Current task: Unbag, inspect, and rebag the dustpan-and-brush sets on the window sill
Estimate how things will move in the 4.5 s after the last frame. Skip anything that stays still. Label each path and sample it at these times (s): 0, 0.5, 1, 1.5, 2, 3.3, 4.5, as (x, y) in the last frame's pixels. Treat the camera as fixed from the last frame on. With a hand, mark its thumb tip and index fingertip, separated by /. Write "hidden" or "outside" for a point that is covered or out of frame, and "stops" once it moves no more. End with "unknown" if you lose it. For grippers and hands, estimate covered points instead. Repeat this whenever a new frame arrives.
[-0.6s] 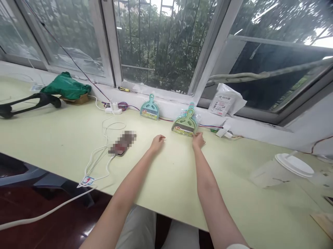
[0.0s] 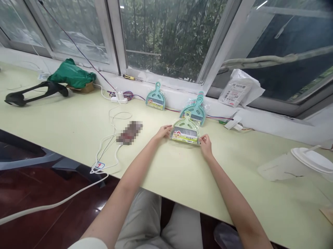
green dustpan: (186, 130) (185, 131) (189, 136) (198, 132) (192, 135) (178, 135) (197, 151)
green hand brush: (186, 131) (185, 132) (189, 136) (198, 133) (192, 135) (214, 146) (199, 154)
colorful label card: (185, 138) (189, 137) (192, 145) (201, 142) (196, 142) (233, 160) (233, 160)
clear plastic bag: (186, 130) (185, 131) (187, 135) (138, 107) (135, 114) stops
left hand: (174, 128)/(174, 128) (179, 131)/(180, 128) (179, 128)/(181, 131) (130, 104)/(129, 104) (183, 129)/(183, 130) (170, 130)/(173, 129) (185, 147)/(188, 144)
right hand: (199, 138)/(201, 141) (188, 142)/(186, 149) (193, 143)/(197, 140) (203, 141)/(205, 138) (198, 141)/(199, 141) (215, 136)/(210, 139) (193, 146)/(193, 147)

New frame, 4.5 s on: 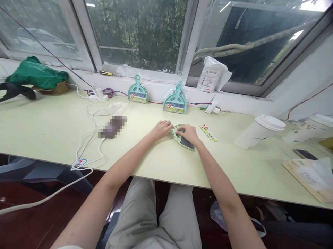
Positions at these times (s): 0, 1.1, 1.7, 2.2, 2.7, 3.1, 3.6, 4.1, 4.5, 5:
green dustpan: (182, 136) (175, 124) (161, 120) (174, 124) (171, 121) (177, 120) (177, 121) (179, 126) (177, 127) (173, 121)
green hand brush: (184, 138) (176, 127) (162, 120) (174, 124) (171, 121) (177, 120) (177, 121) (179, 125) (177, 126) (173, 120)
colorful label card: (208, 133) (208, 133) (186, 131) (178, 128) (175, 124) (180, 123) (182, 124) (186, 127) (183, 127) (175, 125)
clear plastic bag: (116, 109) (116, 109) (116, 109) (116, 109) (116, 109) (118, 108) (152, 117) (152, 121) (148, 114) (159, 112)
left hand: (169, 132)/(172, 129) (170, 126)/(169, 121) (157, 120)/(155, 117) (170, 124)/(169, 122) (169, 126)/(167, 119) (134, 111)/(131, 104) (158, 122)/(157, 125) (158, 128)/(156, 126) (148, 120)/(149, 121) (160, 118)/(157, 112)
right hand: (177, 131)/(177, 132) (196, 123)/(199, 119) (181, 132)/(182, 129) (170, 128)/(172, 120) (176, 125)/(178, 121) (182, 126)/(186, 123) (182, 125)/(185, 123) (189, 127)/(189, 123) (185, 128)/(187, 124) (177, 126)/(178, 124)

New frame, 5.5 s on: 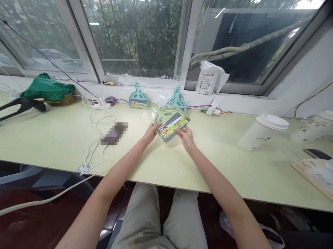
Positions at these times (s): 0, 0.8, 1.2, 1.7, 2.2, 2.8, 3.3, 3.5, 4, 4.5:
green dustpan: (171, 122) (177, 118) (176, 118) (167, 122) (171, 125) (150, 105) (136, 101) (138, 99) stops
green hand brush: (171, 122) (178, 118) (176, 118) (167, 122) (171, 125) (150, 107) (137, 102) stops
colorful label card: (174, 127) (180, 124) (178, 124) (168, 127) (172, 130) (150, 113) (137, 107) stops
clear plastic bag: (164, 113) (174, 115) (175, 116) (166, 121) (171, 123) (149, 105) (136, 100) (137, 99) stops
left hand: (162, 122)/(163, 119) (176, 136)/(179, 128) (172, 129)/(172, 125) (161, 129)/(163, 126) (167, 133)/(168, 129) (141, 111)/(140, 111) (130, 107)/(127, 105) (131, 105)/(129, 105) (132, 104)/(124, 99) (152, 121)/(154, 118)
right hand: (176, 127)/(179, 124) (182, 124)/(184, 123) (179, 124)/(182, 123) (181, 129)/(179, 126) (181, 130)/(183, 123) (158, 113)/(162, 109) (143, 105)/(147, 100) (144, 105)/(148, 99) (146, 104)/(148, 98) (185, 111)/(186, 110)

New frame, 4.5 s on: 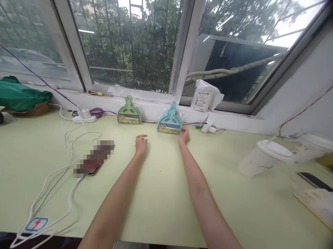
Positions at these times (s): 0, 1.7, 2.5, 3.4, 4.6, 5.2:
light blue dustpan: (170, 122) (169, 145) (181, 142) (163, 146) (156, 152) (184, 164)
light blue hand brush: (170, 123) (170, 144) (181, 141) (164, 147) (191, 165) (182, 165)
colorful label card: (169, 129) (173, 152) (185, 149) (216, 162) stops
clear plastic bag: (170, 122) (168, 145) hidden (100, 139) stops
left hand: (145, 140)/(147, 136) (157, 145)/(160, 143) unknown
right hand: (182, 129)/(183, 128) (174, 152)/(178, 152) (184, 150)/(188, 149) (215, 146)/(206, 153) (186, 158)/(189, 158) (176, 157)/(177, 156)

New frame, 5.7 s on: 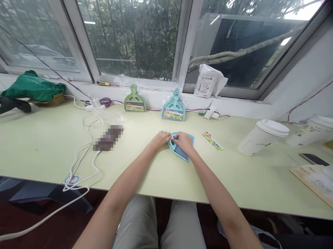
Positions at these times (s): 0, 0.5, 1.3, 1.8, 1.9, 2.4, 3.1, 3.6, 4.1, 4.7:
light blue dustpan: (181, 145) (180, 135) (156, 125) (168, 127) (168, 127) (171, 126) (176, 127) (181, 126) (180, 127) (173, 135)
light blue hand brush: (181, 147) (179, 139) (157, 127) (168, 127) (168, 127) (171, 126) (176, 127) (181, 126) (180, 127) (173, 135)
colorful label card: (213, 141) (213, 141) (183, 134) (171, 130) (172, 130) (176, 131) (180, 129) (185, 129) (185, 128) (178, 135)
clear plastic bag: (110, 118) (110, 118) (110, 118) (110, 118) (110, 118) (110, 118) (118, 121) (147, 137) (150, 137) (140, 128)
left hand: (168, 139)/(170, 140) (177, 131)/(176, 127) (152, 125)/(148, 126) (167, 129)/(163, 125) (168, 131)/(163, 125) (172, 134)/(170, 125) (137, 119)/(137, 119) (124, 126)/(126, 131) (156, 148)/(156, 138) (145, 132)/(147, 132)
right hand: (173, 139)/(174, 140) (181, 128)/(181, 127) (179, 138)/(180, 134) (168, 136)/(168, 129) (169, 135)/(168, 129) (177, 132)/(181, 129) (181, 131)/(184, 128) (186, 131)/(189, 128) (186, 130)/(189, 127) (181, 136)/(182, 132)

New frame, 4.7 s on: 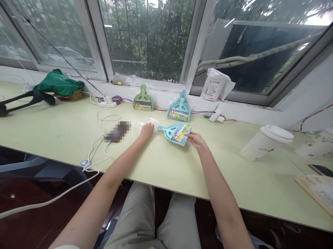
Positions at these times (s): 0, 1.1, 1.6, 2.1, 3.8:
light blue dustpan: (176, 133) (174, 122) (179, 119) (177, 120) (151, 105)
light blue hand brush: (176, 133) (175, 122) (179, 120) (178, 120) (151, 106)
colorful label card: (182, 133) (177, 127) (181, 127) (180, 126) (149, 112)
clear plastic bag: (146, 124) (150, 110) (175, 115) (176, 118) (151, 105)
left hand: (151, 128)/(152, 129) (155, 117)/(147, 111) (173, 127)/(176, 125) (174, 130)/(173, 124) (140, 110)/(138, 110)
right hand: (185, 134)/(186, 131) (179, 130)/(181, 127) (182, 128)/(185, 126) (181, 128)/(184, 126) (157, 113)/(161, 107)

